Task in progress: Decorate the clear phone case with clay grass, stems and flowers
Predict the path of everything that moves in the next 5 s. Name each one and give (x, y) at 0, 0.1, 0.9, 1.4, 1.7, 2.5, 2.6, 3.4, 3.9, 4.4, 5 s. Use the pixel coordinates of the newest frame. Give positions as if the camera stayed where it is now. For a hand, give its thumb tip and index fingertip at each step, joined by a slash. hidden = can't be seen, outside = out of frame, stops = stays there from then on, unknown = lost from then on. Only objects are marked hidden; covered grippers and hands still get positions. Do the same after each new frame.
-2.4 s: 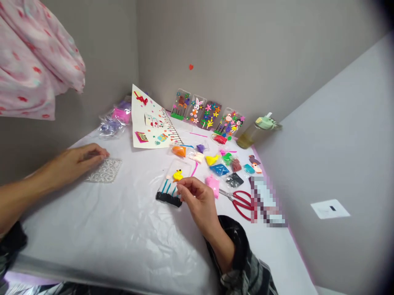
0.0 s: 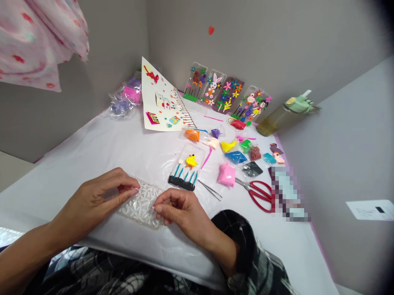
small pink clay petal: hidden hidden hidden hidden hidden (152, 207) (153, 204) (134, 192) (123, 186) (118, 187) (125, 187)
left hand: (135, 191)/(138, 193) (134, 190)/(137, 194) (135, 189)/(141, 191) (135, 185)/(144, 190) (132, 182)/(145, 186) (149, 207)/(159, 202) (149, 203)/(160, 204) (125, 184)/(113, 205) (123, 187)/(120, 187) (118, 183)/(108, 203) (123, 183)/(121, 196)
right hand: (145, 211)/(155, 211) (144, 211)/(154, 211) (146, 210)/(153, 211) (145, 210)/(154, 211) (145, 210)/(154, 211) (152, 203)/(151, 212) (153, 200)/(151, 211) (150, 202)/(155, 211) stops

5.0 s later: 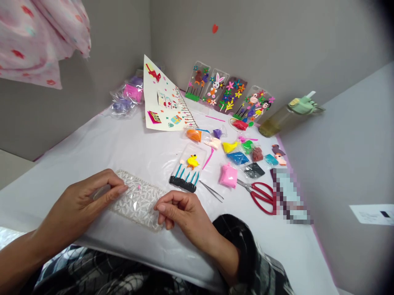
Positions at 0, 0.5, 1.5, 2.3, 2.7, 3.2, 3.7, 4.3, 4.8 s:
clear textured phone case: (134, 200) (134, 200) (134, 200) (134, 200) (134, 200) (134, 200) (134, 200) (133, 201) (122, 213)
small pink clay petal: (126, 187) (134, 188) (137, 189) hidden hidden hidden hidden hidden (130, 197)
small pink clay petal: hidden hidden hidden hidden hidden (157, 206) (154, 211) (122, 195) (113, 181)
left hand: (124, 183)/(122, 197) (133, 187)/(134, 191) (136, 189)/(137, 189) (137, 205)/(146, 195) (157, 211)/(162, 208) (153, 207)/(158, 209) (152, 206)/(155, 213) (114, 198)/(128, 196) (115, 182)/(120, 180)
right hand: (152, 205)/(156, 215) (151, 205)/(156, 215) (152, 205)/(154, 216) (151, 206)/(161, 211) (150, 214)/(163, 211) (152, 211)/(159, 206) (146, 215)/(160, 208) (150, 217)/(147, 221) (147, 229)/(137, 237)

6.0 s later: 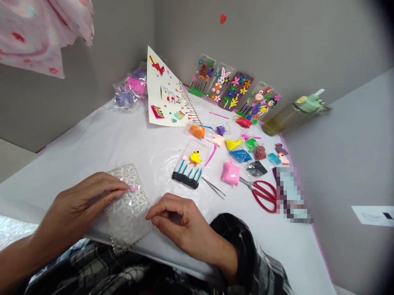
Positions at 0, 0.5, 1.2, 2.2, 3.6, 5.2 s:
small pink clay petal: hidden hidden hidden (150, 210) (130, 198) (116, 200)
left hand: (117, 191)/(127, 193) (121, 192)/(129, 193) (123, 192)/(130, 194) (139, 207)/(153, 210) (125, 200)/(129, 197) (111, 187)/(109, 207)
right hand: (150, 220)/(142, 226) (150, 222)/(141, 227) (139, 224)/(150, 223) (142, 219)/(151, 192) (148, 211)/(144, 214) (146, 211)/(154, 213)

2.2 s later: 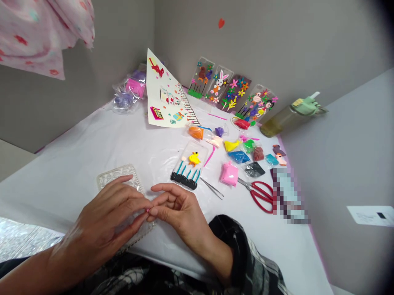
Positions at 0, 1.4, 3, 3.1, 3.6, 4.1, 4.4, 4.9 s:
small pink clay petal: (148, 211) (129, 199) (115, 200) (119, 198) (126, 200) (126, 195) stops
left hand: (138, 207)/(152, 211) (124, 200)/(128, 197) (110, 187)/(108, 207) (119, 189)/(108, 213) (121, 196)/(129, 201) (118, 196)/(126, 197) (119, 201)/(129, 201) (126, 203)/(133, 202)
right hand: (141, 219)/(150, 192) (147, 211)/(143, 214) (144, 211)/(152, 213) (146, 206)/(149, 209) (109, 214)/(130, 199) (110, 199)/(127, 202) (111, 202)/(125, 202) (107, 206)/(127, 207)

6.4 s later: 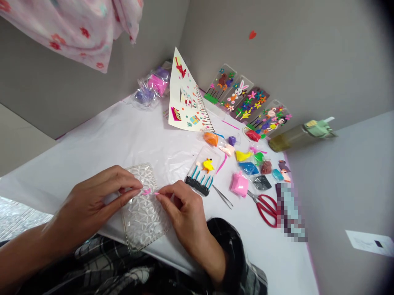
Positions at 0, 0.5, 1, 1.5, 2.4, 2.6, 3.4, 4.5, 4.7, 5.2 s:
bag of pink clay: (239, 184) (239, 184) (239, 184) (239, 184) (239, 184) (239, 184) (223, 191) (248, 189) (244, 190) (238, 186)
left hand: (133, 189)/(141, 190) (134, 190)/(142, 196) (136, 191)/(142, 197) (135, 191)/(143, 196) (151, 197)/(155, 205) (150, 203)/(153, 214) (167, 205)/(170, 211) (149, 200)/(156, 201) (151, 204)/(153, 208) (151, 210)/(152, 205)
right hand: (155, 194)/(153, 200) (153, 192)/(150, 198) (152, 192)/(153, 199) (152, 196)/(152, 191) (157, 215)/(142, 183) (158, 224)/(145, 192) (219, 195)/(223, 177) (245, 191)/(245, 178) (248, 190)/(244, 181) (180, 212)/(172, 216)

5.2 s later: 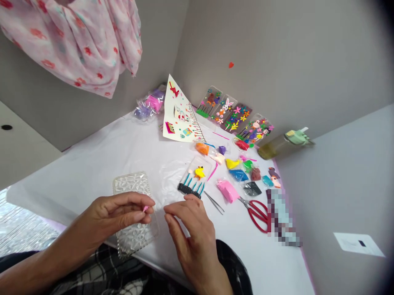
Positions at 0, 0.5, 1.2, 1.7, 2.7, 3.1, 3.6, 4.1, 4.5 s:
small pink clay bit: (145, 209) (132, 216) hidden hidden hidden (141, 209) (141, 210) (143, 215) (147, 213)
left hand: (145, 212)/(146, 209) (136, 199)/(122, 234) (138, 207)/(136, 222) (138, 205)/(133, 220) (141, 206)/(138, 219) (139, 210)/(142, 208) (139, 206)/(138, 213) (140, 209)/(137, 225) (136, 209)/(145, 209)
right hand: (170, 213)/(162, 216) (154, 216)/(146, 222) (146, 216)/(137, 218) (149, 215)/(140, 219) (133, 220)/(136, 212) (143, 215)/(140, 210) (142, 214)/(139, 214) (139, 216)/(136, 220) (137, 216)/(146, 214)

